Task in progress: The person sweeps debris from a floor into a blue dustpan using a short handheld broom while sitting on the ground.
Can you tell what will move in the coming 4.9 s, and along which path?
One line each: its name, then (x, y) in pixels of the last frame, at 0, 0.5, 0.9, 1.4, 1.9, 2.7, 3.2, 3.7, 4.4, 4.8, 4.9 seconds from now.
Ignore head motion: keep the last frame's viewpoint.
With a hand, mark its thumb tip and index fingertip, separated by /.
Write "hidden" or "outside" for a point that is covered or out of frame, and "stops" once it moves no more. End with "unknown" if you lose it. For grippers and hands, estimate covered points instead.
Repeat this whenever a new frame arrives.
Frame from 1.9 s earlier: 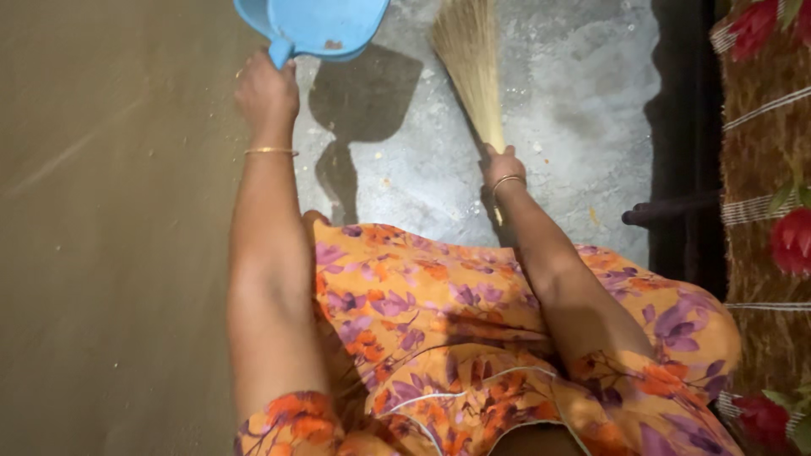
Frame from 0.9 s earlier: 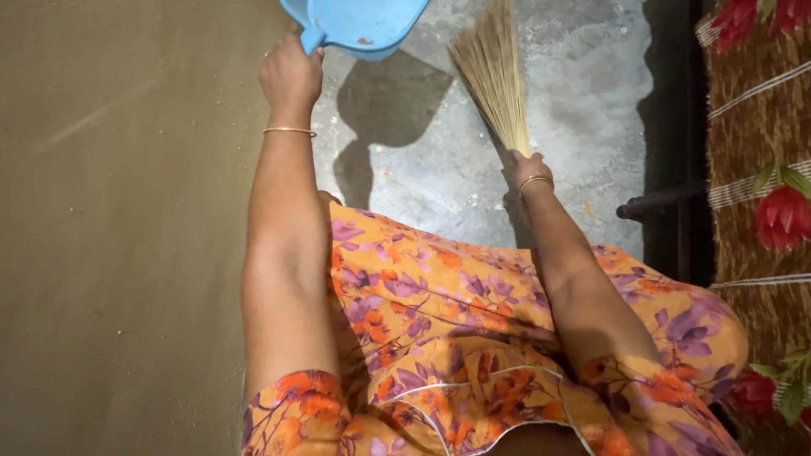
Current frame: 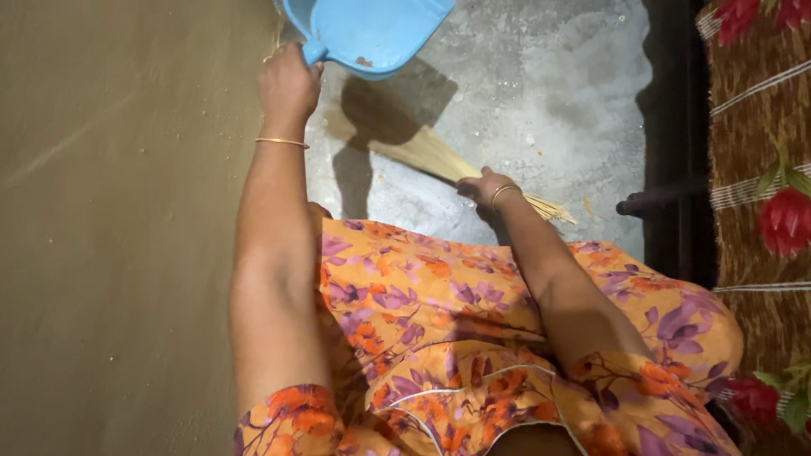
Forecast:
blue plastic dustpan: (365, 25) (351, 26) (359, 28) (384, 22) (413, 60) (415, 74) (416, 81) (404, 82) (395, 84) (388, 82) (389, 82)
short straw broom: (433, 153) (506, 106) (573, 106) (617, 151) (587, 71) (524, 53) (608, 42) (495, 95) (506, 54) (495, 40) (491, 35)
left hand: (321, 65)/(300, 54) (309, 72)/(288, 61) (315, 72)/(293, 62) (343, 68)/(325, 60) (374, 82)/(364, 79) (377, 102)/(372, 105) (381, 108)/(380, 108) (369, 111)/(370, 110) (364, 107)/(361, 110) (361, 103)/(355, 110) (361, 102)/(353, 110)
right hand: (476, 203)/(459, 185) (507, 163)/(511, 149) (547, 160)/(595, 137) (575, 170)/(613, 179) (552, 141)/(596, 112) (556, 92)/(550, 62) (605, 107)/(628, 63) (480, 166)/(511, 127) (497, 111)/(526, 80) (507, 84)/(521, 57) (508, 80)/(515, 49)

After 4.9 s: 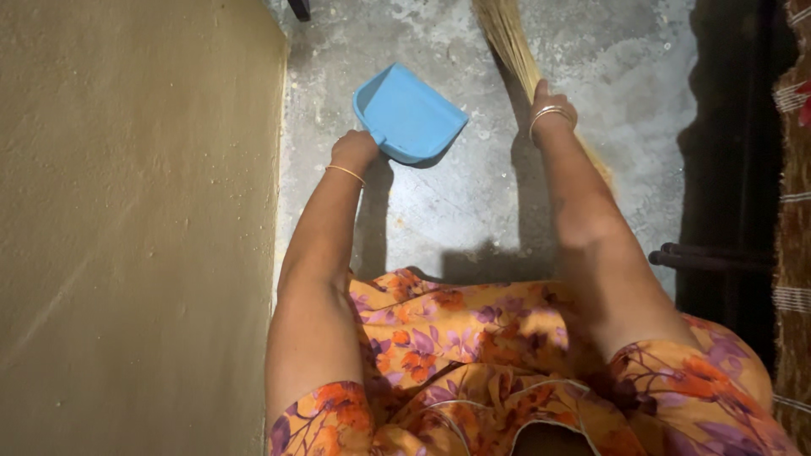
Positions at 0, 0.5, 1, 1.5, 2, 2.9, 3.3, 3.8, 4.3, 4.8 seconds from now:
blue plastic dustpan: (408, 114) (407, 115) (404, 116) (406, 117) (388, 128) (376, 135) (383, 130) (362, 128) (358, 83) (434, 106)
short straw broom: (523, 66) (538, 77) (572, 84) (555, 110) (531, 127) (510, 148) (561, 117) (574, 135) (534, 137) (538, 145)
left hand: (378, 137)/(368, 142) (378, 139)/(369, 142) (370, 142)/(364, 144) (375, 142)/(370, 145) (357, 152)/(354, 150) (341, 157)/(339, 157) (352, 157)/(343, 156) (299, 213)/(295, 208) (329, 181)/(312, 166) (349, 161)/(335, 139)
right hand: (540, 116)/(549, 81) (589, 103)/(565, 79) (597, 139)/(604, 100) (619, 153)/(587, 111) (566, 169)/(559, 132) (552, 191)/(540, 151) (563, 180)/(576, 132) (573, 199)/(586, 170) (558, 203)/(567, 157) (555, 204)/(567, 165)

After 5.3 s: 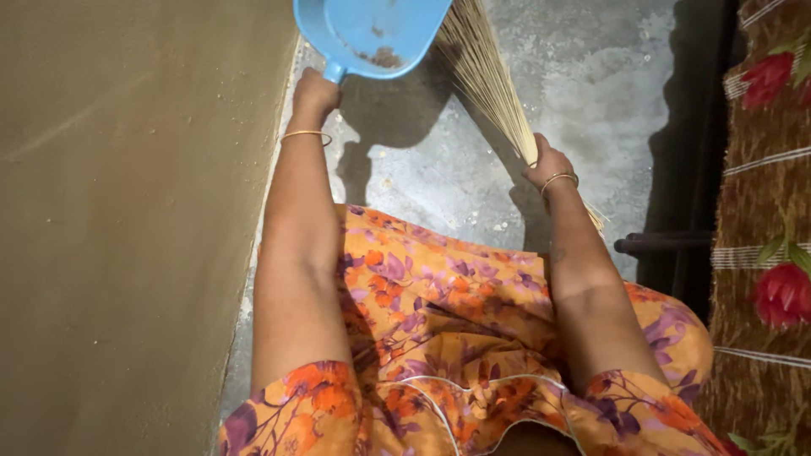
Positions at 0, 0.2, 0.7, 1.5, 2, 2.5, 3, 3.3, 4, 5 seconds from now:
blue plastic dustpan: (373, 23) (380, 36) (378, 29) (404, 35) (391, 44) stops
short straw broom: (504, 109) (497, 106) (497, 99) (421, 145) (439, 148) (476, 121) (399, 156) (410, 159) (458, 131) (418, 154)
left hand: (336, 89)/(317, 78) (334, 90)/(312, 82) (334, 94)/(312, 80) (344, 83)/(336, 72) (341, 87)/(322, 79) stops
right hand: (525, 171)/(534, 134) (517, 156)/(524, 116) (517, 148)/(524, 103) (458, 183)/(434, 165) (468, 190)/(455, 175) (487, 171)/(482, 150) (442, 192)/(419, 178) (446, 197)/(432, 183) (479, 181)/(469, 159) (459, 187)/(439, 172)

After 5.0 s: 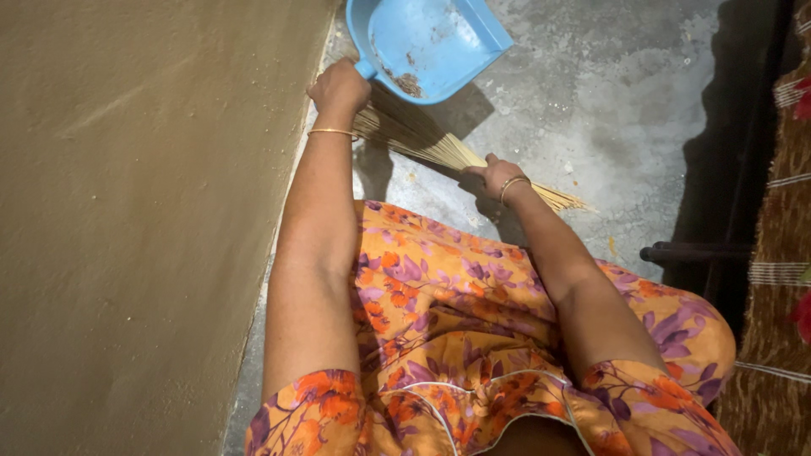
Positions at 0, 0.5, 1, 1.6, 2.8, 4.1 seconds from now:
blue plastic dustpan: (424, 41) (422, 39) (435, 29) (425, 22) (447, 28) (451, 30)
short straw broom: (444, 151) (525, 111) (423, 170) (532, 120) (523, 134) (512, 138)
left hand: (357, 85)/(351, 71) (355, 84)/(349, 72) (367, 70)/(361, 60) (364, 64)/(358, 52) (377, 66)/(373, 52) (378, 66)/(372, 54)
right hand: (484, 187)/(464, 171) (521, 170)/(525, 149) (468, 205)/(449, 191) (530, 185)/(534, 161) (529, 194)/(530, 174) (519, 202)/(517, 179)

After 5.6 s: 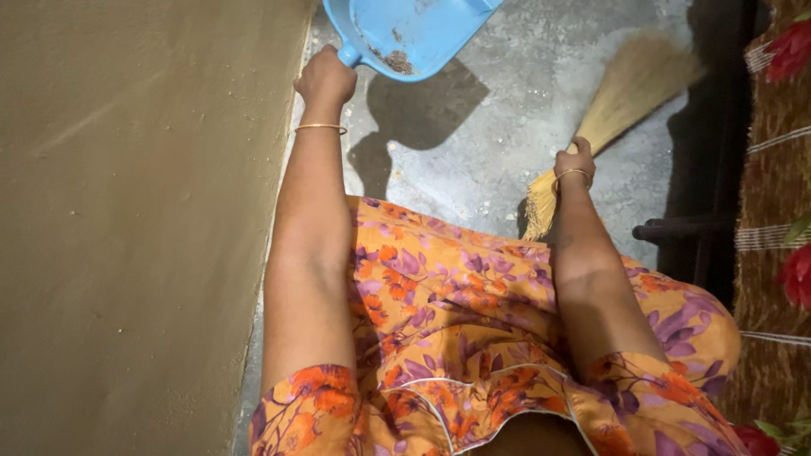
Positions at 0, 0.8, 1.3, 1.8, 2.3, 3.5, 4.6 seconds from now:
blue plastic dustpan: (405, 24) (418, 28) (378, 33) (341, 29) (341, 29) (343, 32) (427, 22)
short straw broom: (604, 117) (423, 141) (467, 108) (507, 66) (474, 99) (440, 123) (479, 147)
left hand: (342, 71)/(336, 58) (352, 67)/(344, 56) (324, 79)/(315, 71) (306, 82)/(293, 77) (307, 74)/(294, 69) (308, 75)/(294, 70) (372, 51)/(365, 44)
right hand: (562, 154)/(573, 138) (456, 187)/(439, 167) (473, 157)/(472, 142) (487, 96)/(506, 59) (436, 122)/(451, 105) (463, 174)/(450, 155) (506, 201)/(494, 182)

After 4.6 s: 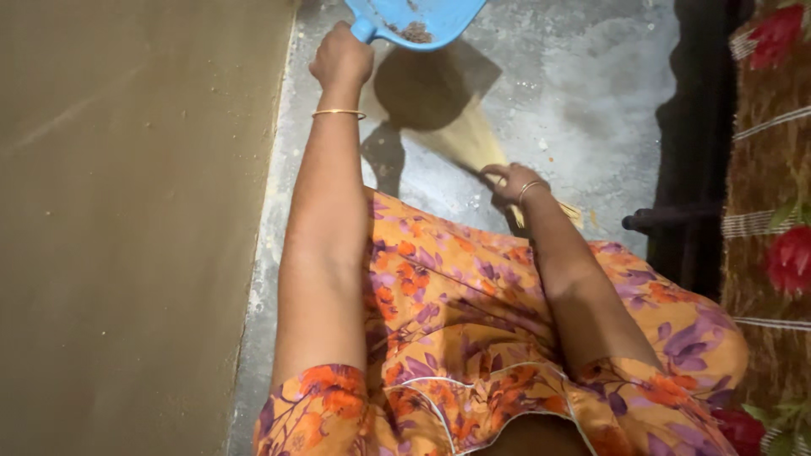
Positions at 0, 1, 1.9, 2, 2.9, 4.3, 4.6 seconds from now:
blue plastic dustpan: (413, 11) (386, 0) (355, 9) (347, 9) (342, 12) (351, 16) (335, 12)
short straw broom: (469, 139) (551, 85) (512, 84) (540, 78) (387, 134) (424, 134) (493, 96)
left hand: (358, 42)/(351, 35) (340, 45)/(329, 36) (320, 59)/(302, 47) (315, 61)/(296, 51) (309, 61)/(291, 51) (321, 60)/(294, 53) (300, 66)/(286, 57)
right hand: (497, 193)/(485, 174) (529, 137)/(540, 115) (508, 136)/(512, 113) (517, 129)/(526, 108) (423, 177)/(410, 162) (451, 178)/(440, 162) (492, 152)/(488, 134)

